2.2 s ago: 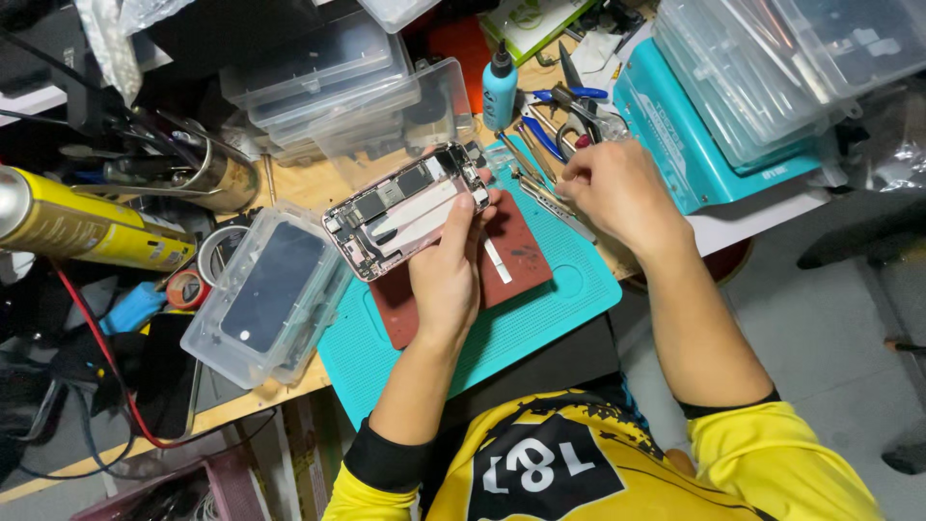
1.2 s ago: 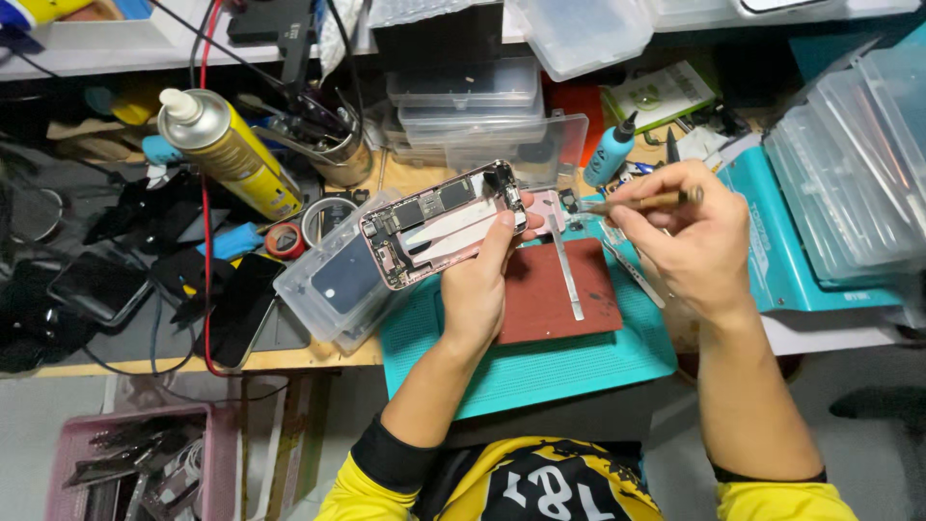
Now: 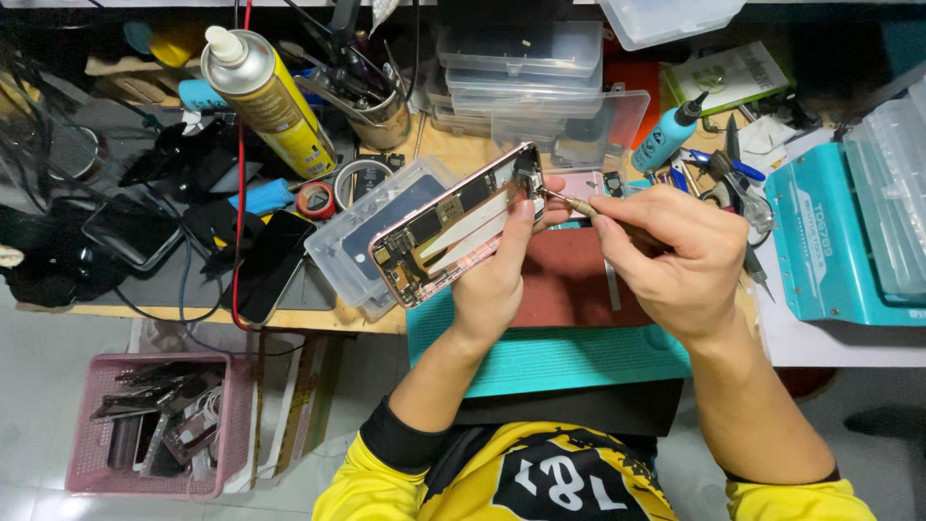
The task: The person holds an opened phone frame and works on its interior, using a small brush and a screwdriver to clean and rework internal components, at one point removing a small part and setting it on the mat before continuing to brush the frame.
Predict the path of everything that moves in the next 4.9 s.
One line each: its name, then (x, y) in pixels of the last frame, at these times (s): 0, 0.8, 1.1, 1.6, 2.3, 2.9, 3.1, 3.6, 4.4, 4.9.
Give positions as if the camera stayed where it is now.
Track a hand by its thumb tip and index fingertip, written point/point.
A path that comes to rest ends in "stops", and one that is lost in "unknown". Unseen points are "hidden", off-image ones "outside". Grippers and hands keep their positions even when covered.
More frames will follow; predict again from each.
opened pink phone frame: (457, 224) (485, 244) (481, 244) (480, 249) (485, 246) (481, 248) (485, 240) (472, 209) (507, 220) (523, 216)
brass precision screwdriver: (608, 220) (623, 217) (628, 216) (631, 218) (639, 217) (637, 221) (642, 196) (626, 227) (603, 269) (603, 269)
small black flex cable part: hidden hidden hidden hidden hidden hidden hidden (542, 159) (568, 164) (593, 165)
left hand: (525, 200)/(544, 173) (536, 204)/(538, 144) (542, 204)/(544, 150) (544, 212)/(546, 156) (549, 207)/(550, 153) (540, 211)/(542, 160) (540, 206)/(555, 165) (546, 205)/(562, 186) (562, 225)/(573, 195) (581, 219)/(597, 214)
right hand: (597, 215)/(597, 192) (597, 211)/(604, 187) (611, 217)/(614, 189) (623, 223)/(614, 201) (632, 225)/(629, 202) (624, 226)/(628, 205) (634, 210)/(639, 184) (576, 224)/(586, 213) (578, 189)/(584, 174) (611, 177)/(609, 174)

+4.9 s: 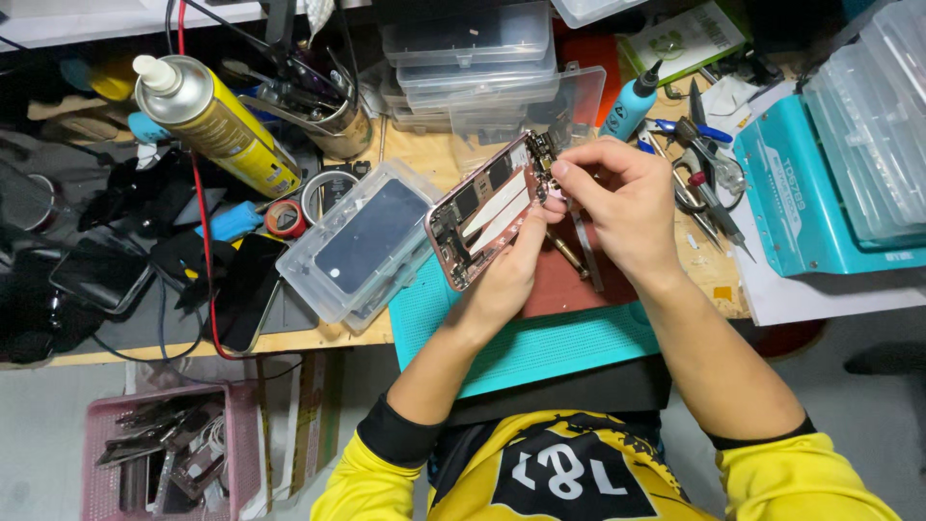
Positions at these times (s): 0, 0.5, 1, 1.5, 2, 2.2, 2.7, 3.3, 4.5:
opened pink phone frame: (486, 211) (492, 203) (390, 185) (388, 199) (479, 185) (503, 193) (499, 197) (590, 201) (570, 180)
curved metal tweezers: hidden hidden hidden hidden hidden hidden hidden (696, 178) (674, 195)
small black flex cable part: (543, 156) (567, 145) (582, 138) (525, 182) (534, 180) (538, 179) (550, 177) stops
left hand: (539, 208)/(554, 201) (547, 200)/(557, 179) (449, 183)/(469, 181) (440, 213)/(452, 202) (493, 186)/(484, 145) (515, 193)/(507, 153) (511, 180)/(511, 169) (605, 179)/(601, 160) (595, 174)/(594, 153)
right hand: (560, 166)/(558, 163) (579, 157)/(577, 156) (603, 145)/(604, 137) (527, 145)/(520, 136) (564, 180)/(554, 164) (579, 186)/(578, 160) (663, 175)/(667, 159) (687, 190)/(689, 168) (665, 200)/(665, 175)

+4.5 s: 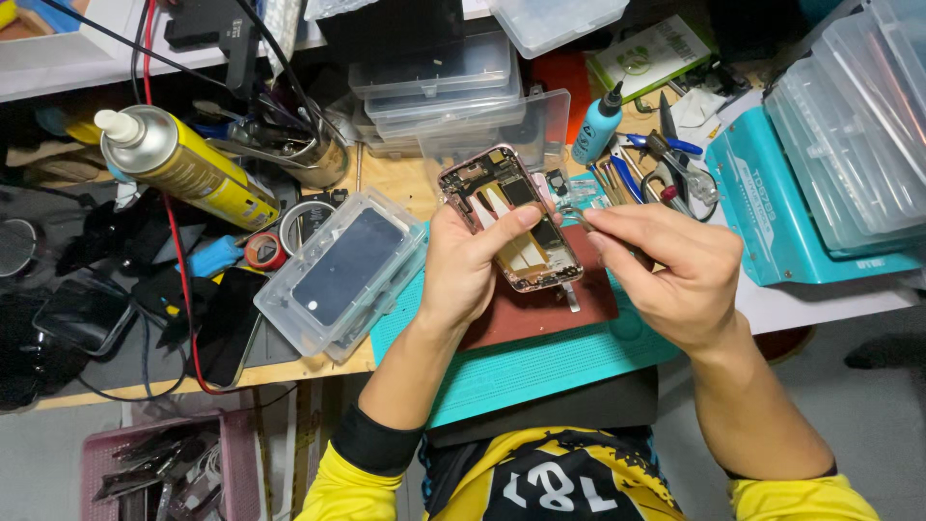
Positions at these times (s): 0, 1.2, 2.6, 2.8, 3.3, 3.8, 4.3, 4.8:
opened pink phone frame: (509, 219) (473, 228) (474, 236) (476, 236) (482, 229) (431, 239) (499, 242) (518, 256)
curved metal tweezers: (608, 232) (590, 233) (552, 241) (548, 237) (581, 176) (527, 162) (577, 183) (590, 211)
left hand: (532, 212)/(531, 191) (496, 220)/(484, 197) (497, 220)/(489, 219) (500, 217)/(489, 213) (502, 217)/(492, 198) (424, 224)/(424, 202) (499, 224)/(515, 202) (525, 234)/(535, 213)
right hand: (600, 236)/(597, 212) (574, 233)/(570, 206) (548, 255)/(535, 231) (543, 236)/(539, 220) (545, 190)/(549, 192) (515, 176)/(516, 161) (561, 206)/(546, 168) (573, 219)/(575, 184)

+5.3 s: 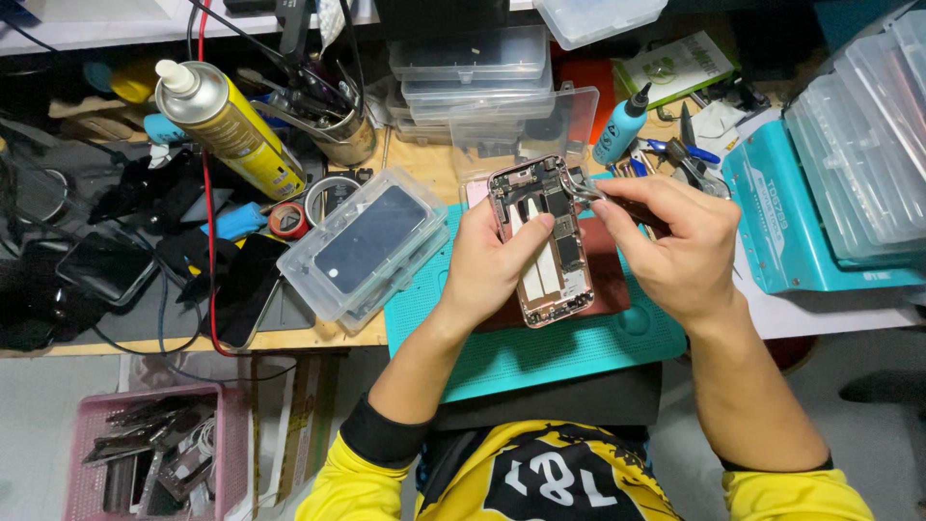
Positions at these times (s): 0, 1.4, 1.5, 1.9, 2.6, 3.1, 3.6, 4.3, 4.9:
opened pink phone frame: (541, 240) (543, 245) (546, 243) (533, 235) (524, 240) (523, 244) (518, 241) (528, 237) (434, 227)
curved metal tweezers: (619, 204) (604, 201) (606, 196) (621, 195) (602, 199) (601, 200) (600, 204) (601, 203) (566, 158)
left hand: (549, 219)/(557, 202) (552, 224)/(559, 207) (554, 223)/(563, 207) (543, 197)/(554, 189) (531, 193)/(545, 195) (526, 194)/(542, 199) (518, 192)/(532, 200) (530, 193)/(541, 193) (391, 183)/(426, 182)
right hand: (601, 202)/(606, 182) (598, 201)/(602, 187) (599, 197)/(603, 180) (600, 201)/(606, 165) (593, 189)/(595, 177) (589, 195)/(581, 183) (583, 200)/(581, 178) (584, 200)/(580, 184) (565, 158)/(557, 159)

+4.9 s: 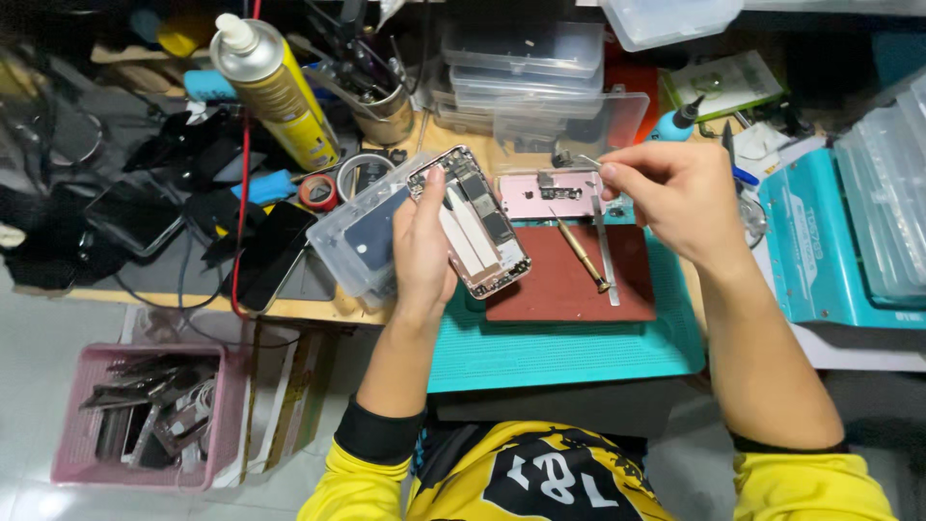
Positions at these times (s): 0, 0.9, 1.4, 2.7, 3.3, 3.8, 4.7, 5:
opened pink phone frame: (470, 221) (445, 243) (462, 242) (560, 260) (569, 251) (599, 244) stops
curved metal tweezers: (611, 169) (554, 178) (556, 193) (615, 213) (638, 206) (655, 199) stops
left hand: (434, 173)/(468, 176) (399, 209)/(438, 192) (392, 191)/(468, 179) (553, 216)/(585, 203) (566, 204)/(599, 192) (597, 194)/(626, 194) (604, 197)/(633, 186) (601, 200)/(628, 194)
right hand: (610, 169)/(602, 169) (546, 172)/(546, 167) (553, 186)/(531, 173) (611, 213)/(615, 205) (625, 201)/(624, 190) (655, 199)/(656, 191) stops

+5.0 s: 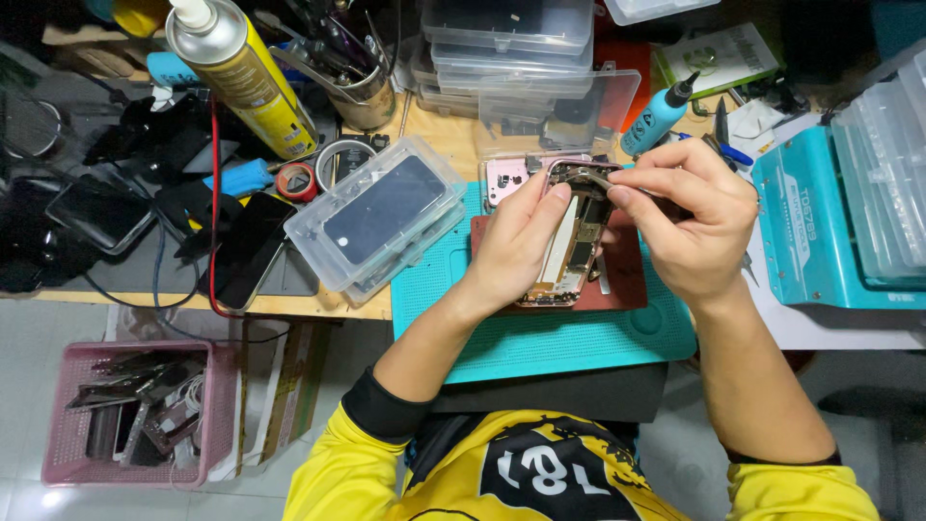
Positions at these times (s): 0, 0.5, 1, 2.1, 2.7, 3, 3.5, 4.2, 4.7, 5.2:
opened pink phone frame: (564, 234) (562, 235) (559, 241) (543, 220) (526, 185) (524, 186) (524, 196) (519, 196) (514, 198) (577, 225)
curved metal tweezers: (622, 188) (622, 194) (621, 203) (647, 205) (606, 227) (605, 227) (601, 224) (600, 233) (611, 224) (665, 207)
left hand: (563, 190)/(592, 182) (560, 185)/(592, 178) (555, 194)/(586, 185) (520, 167)/(572, 166) (492, 149)/(525, 123) (486, 147)/(524, 120) (508, 162)/(529, 130) (512, 165)/(525, 131) (504, 158)/(530, 132) (567, 160)/(609, 175)
right hand: (619, 186)/(619, 176) (616, 188)/(617, 182) (610, 197)/(613, 182) (633, 207)/(641, 186) (600, 230)/(604, 210) (605, 231)/(605, 213) (610, 230)/(601, 215) (609, 234)/(594, 225) (623, 230)/(625, 214) (652, 223)/(668, 210)

